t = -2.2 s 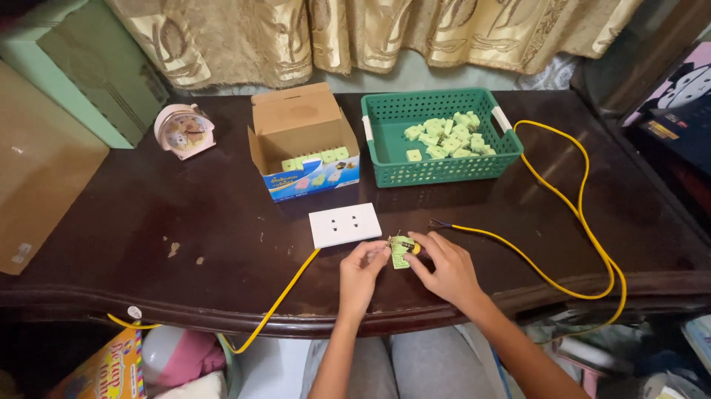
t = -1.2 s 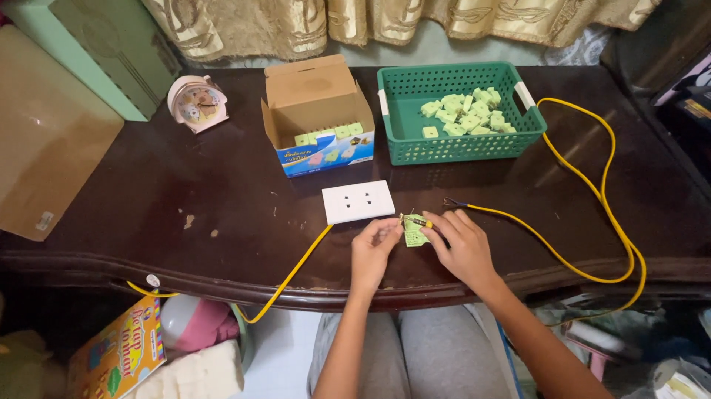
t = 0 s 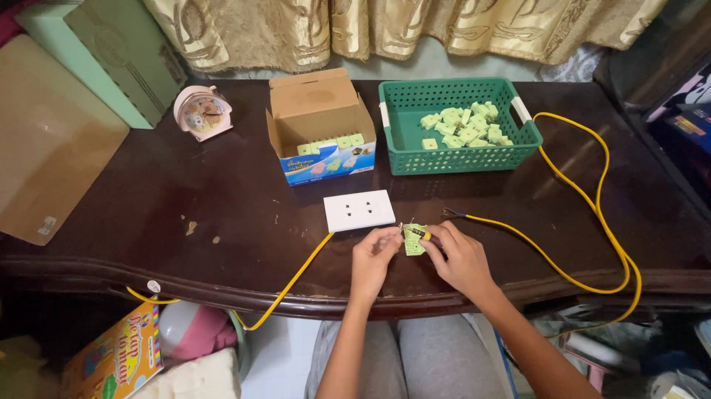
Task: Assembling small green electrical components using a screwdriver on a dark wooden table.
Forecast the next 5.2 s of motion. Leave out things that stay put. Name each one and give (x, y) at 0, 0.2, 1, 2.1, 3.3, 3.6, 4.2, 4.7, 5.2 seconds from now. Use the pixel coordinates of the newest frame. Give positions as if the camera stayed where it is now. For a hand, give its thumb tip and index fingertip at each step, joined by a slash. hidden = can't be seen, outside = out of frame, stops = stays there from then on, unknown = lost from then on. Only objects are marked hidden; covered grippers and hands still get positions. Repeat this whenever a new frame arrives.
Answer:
right hand: (422, 242)/(427, 232) (423, 240)/(425, 232) (424, 246)/(431, 231) (424, 238)/(422, 230) (425, 238)/(423, 227) (421, 247)/(429, 233) (425, 241)/(425, 235) (430, 241)/(429, 241) (438, 229)/(437, 229)

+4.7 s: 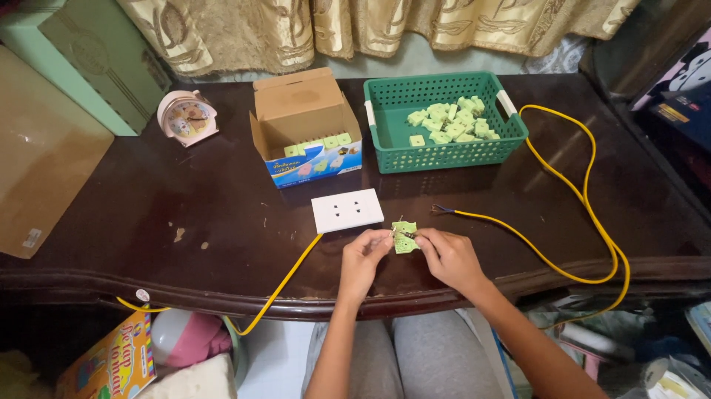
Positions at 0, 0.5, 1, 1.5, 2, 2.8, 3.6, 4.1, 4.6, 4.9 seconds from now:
brass plug pin with screw: hidden hidden hidden hidden (376, 239) (388, 223) (390, 229) stops
left hand: (393, 241)/(393, 233) (390, 229)/(391, 226) (391, 241)/(395, 243) (387, 241)/(388, 238) (370, 241)/(365, 244) (386, 230)/(382, 219) (390, 237)/(388, 228) stops
right hand: (418, 238)/(417, 238) (426, 226)/(425, 225) (426, 225)/(425, 226) (423, 227)/(423, 226) (415, 240)/(420, 228) (412, 242)/(414, 230) (407, 244)/(409, 222) (411, 238)/(416, 230) (411, 235)/(410, 222) (408, 246)/(414, 223)

